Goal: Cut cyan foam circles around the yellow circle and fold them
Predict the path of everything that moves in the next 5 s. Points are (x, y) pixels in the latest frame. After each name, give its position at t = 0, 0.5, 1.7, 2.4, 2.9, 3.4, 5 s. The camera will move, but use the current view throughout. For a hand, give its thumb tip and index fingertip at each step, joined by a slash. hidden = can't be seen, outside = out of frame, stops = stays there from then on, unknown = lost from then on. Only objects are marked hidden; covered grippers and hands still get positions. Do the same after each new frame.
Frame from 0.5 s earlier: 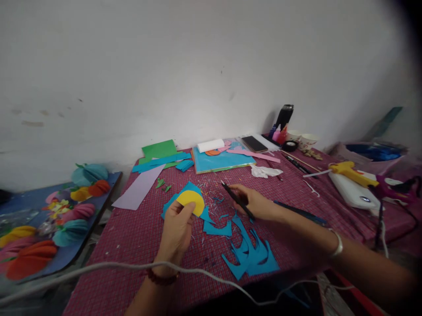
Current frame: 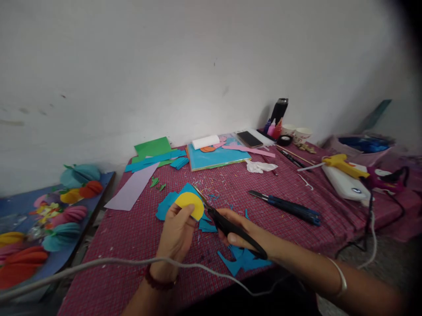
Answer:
black-handled scissors: (228, 226) (225, 224) (230, 225) (242, 225) (251, 227) (252, 231) (264, 230)
yellow semicircle template: (191, 205) (192, 205) (195, 207) (201, 211) (204, 216) (217, 228) (220, 235)
folded cyan foam piece: (189, 190) (190, 192) (194, 193) (203, 196) (207, 202) (222, 214) (226, 220)
left hand: (196, 203)/(190, 200) (197, 203)/(192, 201) (201, 206)/(195, 202) (207, 212)/(204, 206) (209, 218)/(209, 213) (219, 233)/(222, 227) (220, 242)/(227, 236)
right hand: (229, 241)/(212, 221) (221, 238)/(210, 218) (230, 237)/(218, 226) (244, 241)/(229, 230) (257, 244)/(240, 234) (259, 248)/(238, 233) (268, 249)/(246, 234)

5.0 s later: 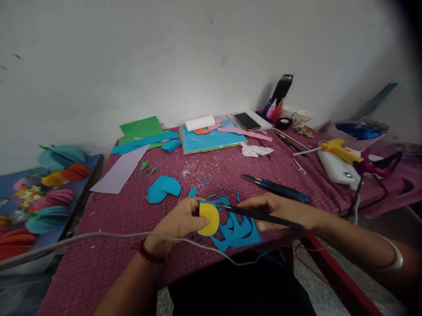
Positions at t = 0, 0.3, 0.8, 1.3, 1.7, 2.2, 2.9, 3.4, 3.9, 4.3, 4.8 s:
black-handled scissors: (254, 213) (255, 214) (256, 214) (253, 210) (218, 170) stops
yellow semicircle template: (210, 218) (210, 220) (211, 222) (211, 221) (194, 184) (184, 179) hidden hidden hidden hidden (185, 179)
folded cyan foam piece: (216, 204) (215, 205) (216, 207) (216, 208) hidden hidden (191, 184) stops
left hand: (209, 225)/(217, 219) (211, 228)/(217, 220) (211, 229)/(217, 220) (212, 228)/(218, 220) (195, 189)/(195, 187) (189, 183)/(189, 182) (192, 182)/(191, 186) (193, 183)/(193, 184) stops

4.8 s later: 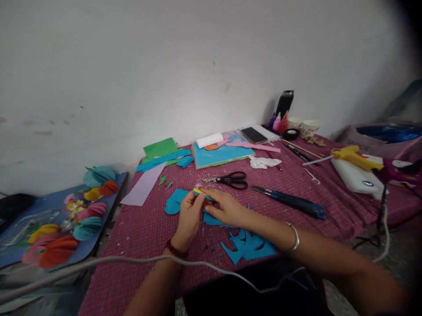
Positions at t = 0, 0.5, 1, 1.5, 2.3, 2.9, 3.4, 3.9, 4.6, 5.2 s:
yellow semicircle template: (198, 191) (201, 188) (211, 156) stops
folded cyan foam piece: (204, 197) (204, 195) (169, 191) hidden hidden hidden hidden hidden hidden hidden
stack of cyan foam semicircles: (175, 202) (175, 202) (175, 202) (178, 199) (162, 165) (185, 203) (186, 205) (163, 204) (182, 198) (189, 196)
left hand: (204, 194)/(205, 194) (206, 196)/(207, 194) (178, 196)/(176, 191) (185, 200)/(188, 192) (164, 180)/(165, 174) (190, 206)/(192, 193) (184, 205)/(190, 183) unknown
right hand: (206, 208)/(197, 190) (206, 205)/(198, 191) (212, 162)/(209, 162) (197, 186)/(192, 180) (202, 195)/(195, 194) (190, 205)/(191, 205) (183, 199)/(185, 200) (171, 200)/(170, 198) (191, 199)/(188, 200) (194, 202)/(190, 204)

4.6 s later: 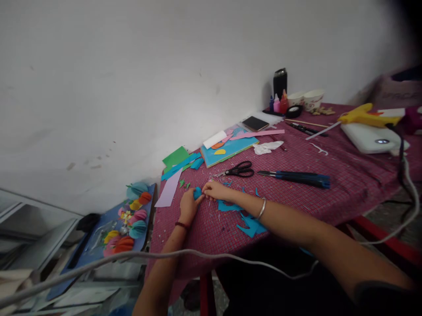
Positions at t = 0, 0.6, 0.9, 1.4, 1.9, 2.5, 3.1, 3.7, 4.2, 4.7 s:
stack of cyan foam semicircles: (197, 193) (202, 191) (203, 190) (196, 186) (195, 183) (206, 194) (201, 191) (195, 190) (193, 189) (191, 186)
left hand: (202, 196)/(196, 190) (202, 185)/(193, 185) (202, 185)/(195, 186) unknown
right hand: (206, 193)/(203, 195) (209, 195)/(206, 198) (209, 195)/(207, 198) (202, 189)/(201, 179) (202, 184)/(202, 183) (206, 199)/(206, 192) (204, 191)/(202, 189) (202, 184)/(197, 181) (202, 189)/(195, 186) (202, 187)/(200, 188)

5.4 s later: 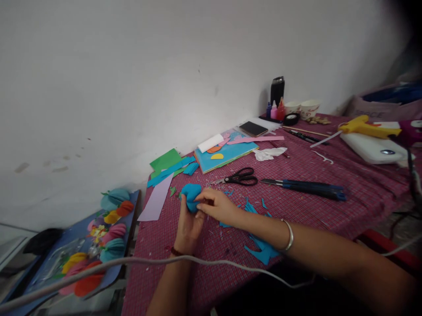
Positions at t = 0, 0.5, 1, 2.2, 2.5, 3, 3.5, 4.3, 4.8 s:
cyan foam semicircle: hidden (204, 192) (202, 191) (201, 197) (203, 197) (206, 194) (214, 187) hidden hidden
right hand: (199, 207)/(197, 206) (205, 188)/(214, 192) (199, 197)/(206, 198) (200, 197)/(205, 196) (201, 191)/(206, 192) (203, 186)/(209, 193) (216, 184)/(212, 176) (201, 192)/(206, 193) (203, 192)/(209, 193)

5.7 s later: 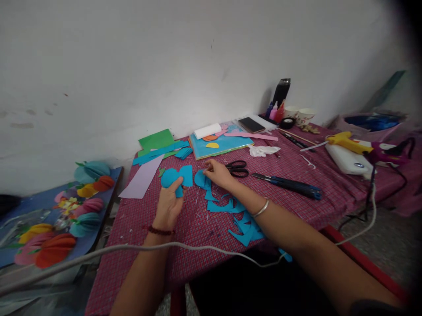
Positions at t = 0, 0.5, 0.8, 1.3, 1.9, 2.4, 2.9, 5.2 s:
stack of cyan foam semicircles: (175, 179) (181, 183) (180, 184) (185, 183) (183, 183) (184, 180) (183, 180) (181, 183)
cyan foam semicircle: (201, 179) (201, 177) (198, 182) (198, 179) (199, 176) (197, 187) stops
left hand: (184, 178)/(175, 180) (173, 173)/(184, 179) (168, 173)/(184, 180) (176, 174)/(186, 184) (173, 174)/(187, 180) (177, 176)/(182, 176) unknown
right hand: (204, 171)/(205, 166) (202, 172)/(205, 175) (199, 174)/(198, 172) (191, 182)/(192, 184) (202, 168)/(206, 172) (193, 180)/(190, 183) (193, 183)/(197, 188) (196, 181)/(193, 176)

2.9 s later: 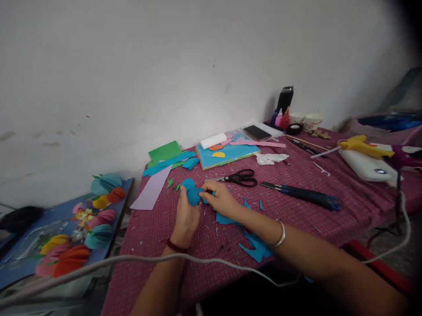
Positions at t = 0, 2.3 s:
right hand: (201, 194)/(205, 199) (203, 193)/(200, 187)

